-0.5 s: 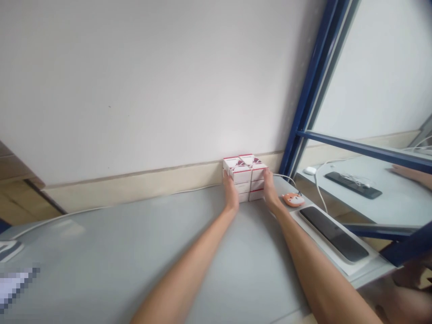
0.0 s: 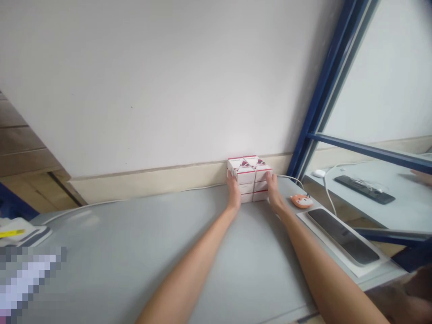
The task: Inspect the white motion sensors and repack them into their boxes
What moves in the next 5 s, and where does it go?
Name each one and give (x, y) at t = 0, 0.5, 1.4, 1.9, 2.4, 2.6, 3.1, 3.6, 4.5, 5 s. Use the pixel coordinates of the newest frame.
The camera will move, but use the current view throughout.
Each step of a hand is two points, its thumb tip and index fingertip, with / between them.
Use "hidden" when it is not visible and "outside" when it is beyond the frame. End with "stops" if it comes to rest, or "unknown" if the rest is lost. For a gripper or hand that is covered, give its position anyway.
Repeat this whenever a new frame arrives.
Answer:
white and red sensor box: (242, 169) (243, 170) (243, 170) (243, 170) (242, 171) (240, 172) (188, 213) (199, 218) (195, 217) (202, 218)
white and red sensor box: (245, 186) (231, 184) stops
white and red sensor box: (246, 197) (230, 199) stops
right hand: (269, 172)/(263, 172) (269, 173)/(265, 170) (270, 176)/(274, 173) (262, 177)/(270, 161) (239, 188)/(238, 172) (239, 186)/(238, 173) (203, 219)/(209, 209) (208, 221)/(203, 210) (217, 214)/(195, 209) (220, 214)/(206, 203)

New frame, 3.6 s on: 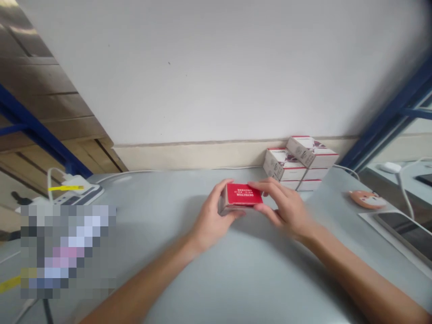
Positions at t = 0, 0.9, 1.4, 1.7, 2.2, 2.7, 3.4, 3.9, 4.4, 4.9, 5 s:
white and red sensor box: (241, 198) (238, 197) (242, 198) (234, 190) (230, 191) (229, 189) (228, 185) (230, 191) (226, 187) (229, 190) (232, 193)
left hand: (246, 213)/(234, 184) (239, 210)/(227, 185) (247, 216)/(229, 181) (228, 202)/(224, 180) (222, 199)/(238, 188) (222, 197)/(234, 184) (220, 195)/(228, 181) (220, 199)/(236, 187) (220, 195)/(230, 180) (220, 197)/(233, 185) (220, 199)/(237, 190)
right hand: (259, 204)/(251, 190) (266, 198)/(244, 188) (265, 197)/(252, 183) (262, 193)/(258, 180) (251, 194)/(247, 190) (245, 205)/(243, 184) (258, 190)/(261, 184) (255, 206)/(241, 199) (263, 190)/(263, 194) (264, 187)/(266, 190) (259, 191)/(256, 191)

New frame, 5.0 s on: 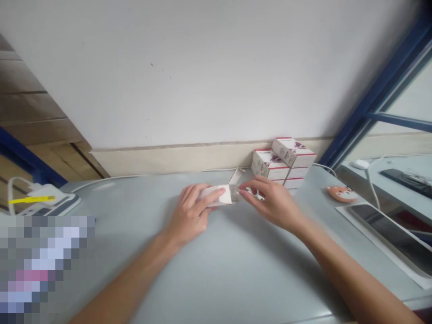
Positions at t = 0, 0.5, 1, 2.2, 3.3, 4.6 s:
white and red sensor box: (217, 195) (223, 201) (229, 200) (203, 192) stops
white motion sensor with antenna: hidden hidden (247, 182) (237, 206) (220, 210) (231, 239)
clear plastic bag: hidden hidden (250, 181) (241, 196) (238, 179) (238, 179)
left hand: (207, 202)/(223, 192) (221, 213)/(227, 203) (219, 208)/(223, 185) (233, 210)/(238, 204) (212, 202)/(231, 198) (225, 225)/(241, 233)
right hand: (244, 193)/(242, 192) (241, 190)/(241, 194) (259, 176)/(260, 181) (258, 176)/(260, 182) (245, 186)/(237, 185) (309, 147)/(314, 152)

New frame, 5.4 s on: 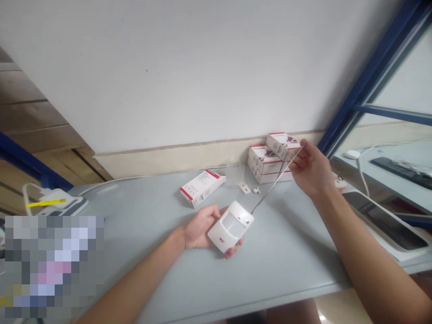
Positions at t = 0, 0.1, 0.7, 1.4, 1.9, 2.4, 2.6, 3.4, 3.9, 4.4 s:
white motion sensor with antenna: (231, 228) (230, 229) (229, 226) (230, 230) (230, 230) (230, 230) (231, 230) (223, 220) (217, 211) (218, 205)
left hand: (224, 217)/(239, 223) (224, 218)/(239, 223) (223, 216)/(240, 219) (223, 218)/(239, 222) (223, 219)/(241, 222) (223, 219)/(242, 223) (223, 218)/(242, 223) (216, 209)/(231, 213) (210, 204)/(228, 201) (210, 199)/(225, 195)
right hand: (300, 141)/(303, 143) (300, 141)/(303, 143) (300, 140)/(300, 144) (295, 145)/(300, 143) (295, 145)/(300, 144) (295, 146)/(300, 144) (295, 146)/(300, 144) (269, 160)/(270, 151) (232, 196)/(226, 187) (243, 184)/(237, 173)

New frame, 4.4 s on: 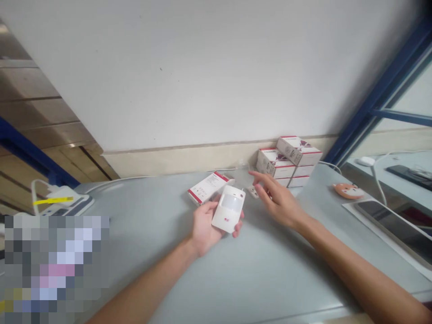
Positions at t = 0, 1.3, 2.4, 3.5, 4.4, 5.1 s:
white motion sensor with antenna: (229, 209) (223, 206) (233, 210) (243, 204) (241, 205) (240, 217)
clear plastic bag: (242, 177) (264, 175) (237, 184) (247, 201) (245, 202) (244, 217)
left hand: (221, 202)/(236, 198) (215, 198)/(234, 197) (235, 200)/(237, 196) (247, 218)/(241, 201) (245, 222)/(241, 201) (244, 234)/(239, 204)
right hand: (256, 188)/(248, 176) (292, 168)/(279, 167) (262, 180)/(250, 179) (247, 219)/(241, 211) (246, 220)/(234, 203) (243, 232)/(234, 207)

